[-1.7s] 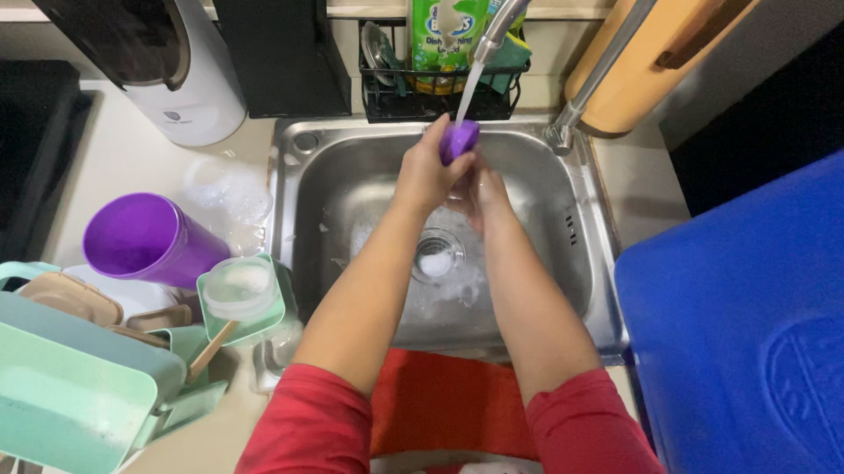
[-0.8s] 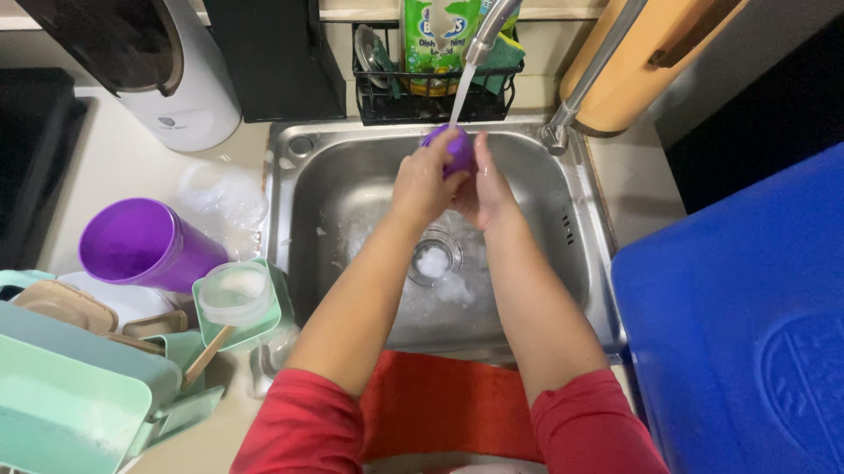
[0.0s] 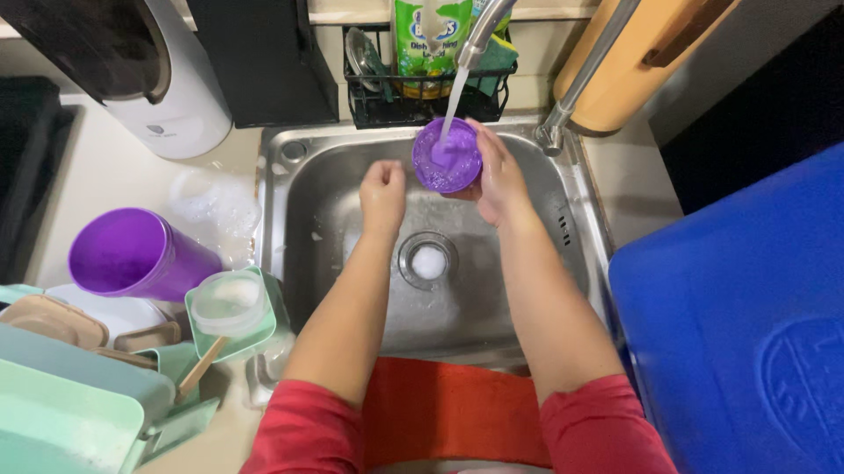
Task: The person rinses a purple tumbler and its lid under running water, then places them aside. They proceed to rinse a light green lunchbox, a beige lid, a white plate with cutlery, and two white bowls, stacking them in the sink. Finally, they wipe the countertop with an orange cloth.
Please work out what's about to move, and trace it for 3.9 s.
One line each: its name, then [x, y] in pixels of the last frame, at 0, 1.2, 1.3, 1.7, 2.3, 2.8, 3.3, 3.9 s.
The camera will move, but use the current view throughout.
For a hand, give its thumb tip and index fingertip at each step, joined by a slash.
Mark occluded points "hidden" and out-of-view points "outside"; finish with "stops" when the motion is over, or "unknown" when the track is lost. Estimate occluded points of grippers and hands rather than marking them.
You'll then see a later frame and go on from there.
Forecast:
purple tumbler lid: [447, 155] [458, 156] [461, 155] [464, 158] [471, 152] [447, 165] [443, 159] [441, 148]
left hand: [410, 168]/[410, 171] [447, 141]/[446, 137] [447, 137]/[441, 128] [439, 135]/[436, 122] [443, 139]/[446, 130] [439, 142]/[433, 134] [439, 160]/[433, 139] [448, 147]/[426, 133]
right hand: [484, 139]/[469, 129] [454, 174]/[445, 180] [450, 169]/[443, 177] [451, 166]/[443, 176] [482, 137]/[472, 137] [467, 161]/[453, 152] [467, 164]/[454, 156] [471, 167]/[454, 160]

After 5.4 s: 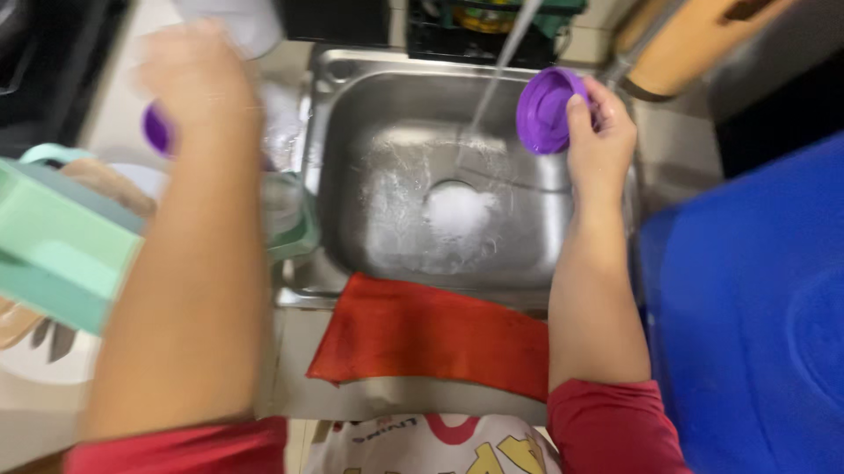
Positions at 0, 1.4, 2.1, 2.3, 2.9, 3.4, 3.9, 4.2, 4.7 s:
purple tumbler lid: [551, 111] [649, 198] [677, 143] stops
purple tumbler: [160, 128] [520, 122] [512, 122] [516, 116] [522, 113] [525, 108] [514, 130] [524, 119] [517, 129]
left hand: [218, 33]/[199, 40] [504, 110]/[519, 99] [501, 118]/[517, 98] [503, 113]/[519, 93] [485, 78]/[490, 104] [472, 78]/[478, 85] [512, 104]/[495, 94] [496, 99]/[508, 84] [502, 105]/[491, 96]
right hand: [573, 98]/[584, 77] [666, 212]/[688, 188] [698, 162]/[721, 166] [671, 148]/[719, 140] [518, 150]/[569, 106] [552, 127]/[575, 109] [546, 146]/[507, 160] [564, 139]/[527, 138] [515, 151]/[526, 139]

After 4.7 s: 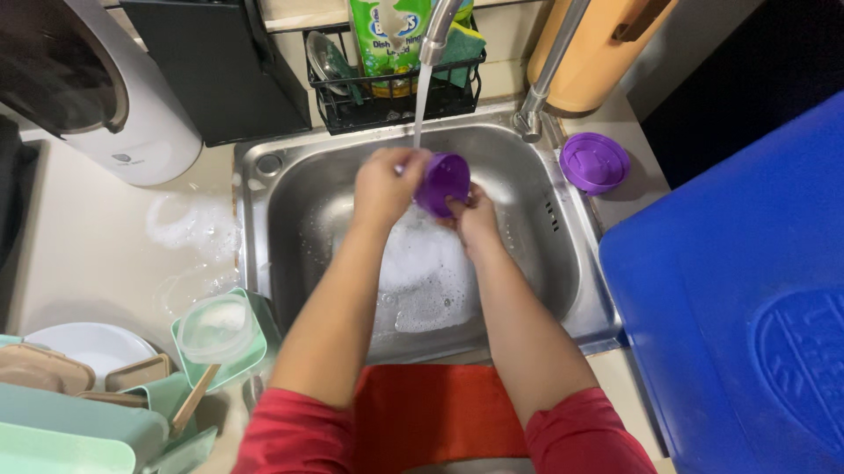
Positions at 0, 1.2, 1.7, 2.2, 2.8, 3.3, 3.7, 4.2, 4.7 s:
purple tumbler: [440, 183] [437, 175] [423, 179] [433, 167] [416, 163] [418, 159] [426, 172] [439, 175] [415, 183]
left hand: [420, 165]/[408, 156] [414, 131]/[397, 123] [408, 139]/[390, 130] [411, 149]/[400, 136] [410, 209]/[419, 220] [438, 218]/[429, 198] [412, 186]/[396, 145] [409, 159]/[404, 149] [385, 166]/[392, 154]
right hand: [449, 197]/[458, 181] [453, 198]/[452, 199] [435, 191]/[452, 170] [419, 212]/[458, 154] [435, 198]/[437, 173] [437, 197]/[447, 171] [459, 180]/[459, 163] [476, 176]/[455, 184] [468, 179]/[452, 192]

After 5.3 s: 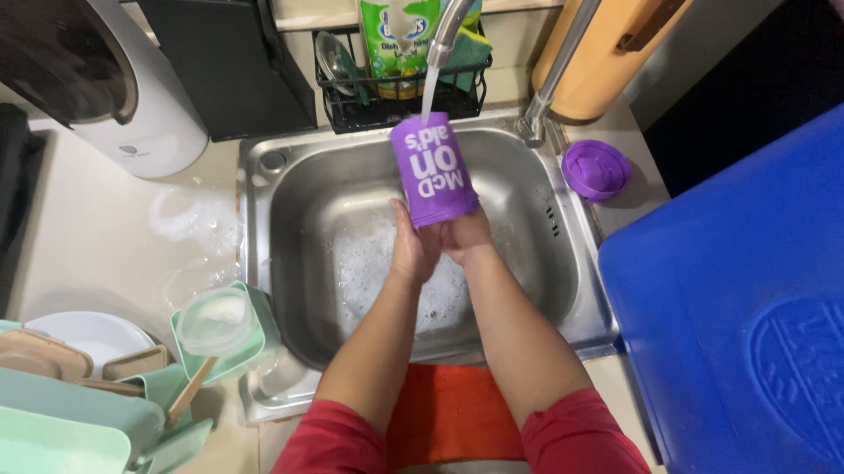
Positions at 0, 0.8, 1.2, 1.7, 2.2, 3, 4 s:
purple tumbler lid: [596, 170] [596, 170] [596, 170] [574, 162] [555, 167] [505, 219] [672, 138]
purple tumbler: [434, 170] [456, 191] [435, 153] [422, 174] [406, 222] [476, 245] [647, 167]
left hand: [393, 204]/[429, 187] [455, 158]/[450, 121] [406, 143]/[410, 115] [380, 173]/[381, 155] [397, 212]/[410, 214] [504, 282]/[467, 196] [660, 192]/[628, 108]
right hand: [440, 197]/[437, 188] [445, 198]/[440, 191] [486, 169]/[471, 172] [557, 179]/[554, 162] [550, 178]/[614, 133] [533, 207]/[519, 198] [491, 236]/[489, 225]

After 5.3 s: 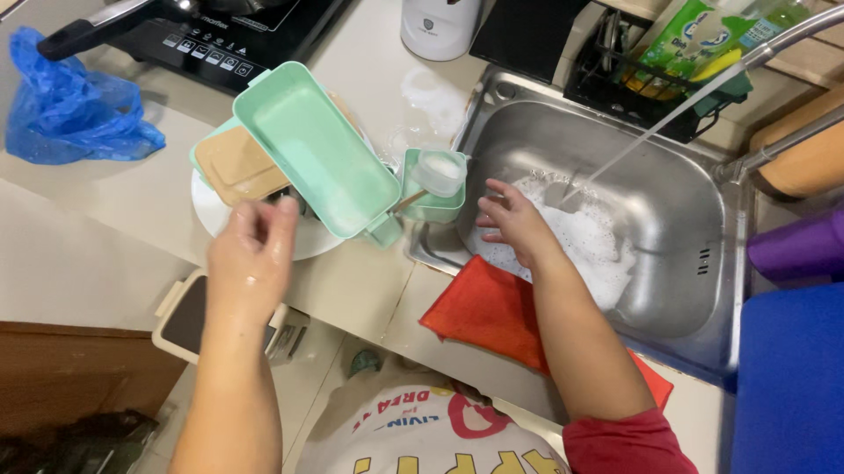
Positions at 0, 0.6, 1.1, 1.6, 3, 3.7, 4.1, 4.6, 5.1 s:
large light green lunchbox: [316, 147] [325, 154] [341, 163] [340, 188] [628, 231] [638, 249] [631, 243] [613, 239] [611, 237]
small green container with clear cup and chopsticks: [434, 183] [442, 188] [508, 171] [535, 185] [543, 179] stops
small green container with beige lid: [394, 173] [394, 173] [394, 173] [394, 173] [394, 173] [386, 157] [528, 196] [529, 217] [547, 203]
left hand: [292, 204]/[281, 220] [347, 211]/[329, 210] [373, 240]/[367, 214] [366, 259]/[351, 215] [475, 215]/[475, 180] [401, 214]/[408, 188] [504, 240]/[518, 234] [502, 240]/[510, 235] [528, 227]/[538, 221]
right hand: [482, 202]/[489, 182] [470, 203]/[468, 189] [530, 194]/[527, 183] [541, 203]/[543, 199] [656, 244]/[659, 242] [673, 269]/[694, 247] [670, 255]/[667, 253] [632, 238]/[661, 225] [623, 229]/[666, 207]

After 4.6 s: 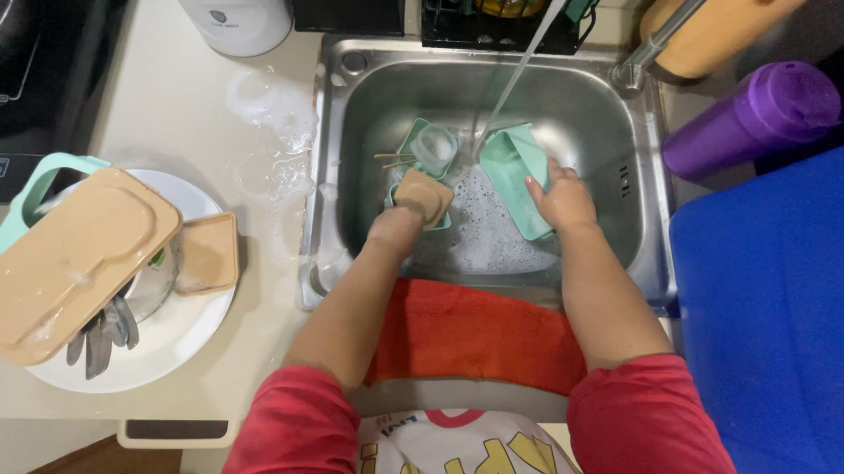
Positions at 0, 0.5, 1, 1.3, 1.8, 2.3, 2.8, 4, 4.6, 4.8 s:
small green container with beige lid: [422, 199] [412, 202] [343, 254] [242, 330] stops
long beige and green lunchbox lids: [76, 261] [76, 261] [98, 248] [146, 238] [106, 246] [118, 164] [444, 171] [471, 217] stops
small square beige lid: [206, 253] [206, 253] [206, 253] [214, 265] [222, 241] [301, 192] [492, 192] hidden hidden hidden
white plate with bowls and cutlery: [121, 296] [121, 296] [121, 296] [121, 296] [121, 296] [121, 296] [121, 296] [121, 296] [132, 295] [186, 275]
left hand: [407, 230]/[414, 221] [412, 227]/[420, 215] [23, 311]/outside [99, 299]/outside [58, 295]/outside [35, 194]/[44, 180] [449, 172]/[419, 171] [191, 227]/[141, 193] [46, 321]/[1, 321] [113, 287]/[56, 281]
right hand: [530, 182]/[554, 157] [516, 180]/[550, 142] [333, 223]/[330, 198] [221, 268]/[242, 220] [237, 243]/[242, 205] [323, 201]/[332, 163] [500, 193]/[514, 174] [347, 210]/[345, 188] [234, 259]/[238, 238] [288, 251]/[287, 230]

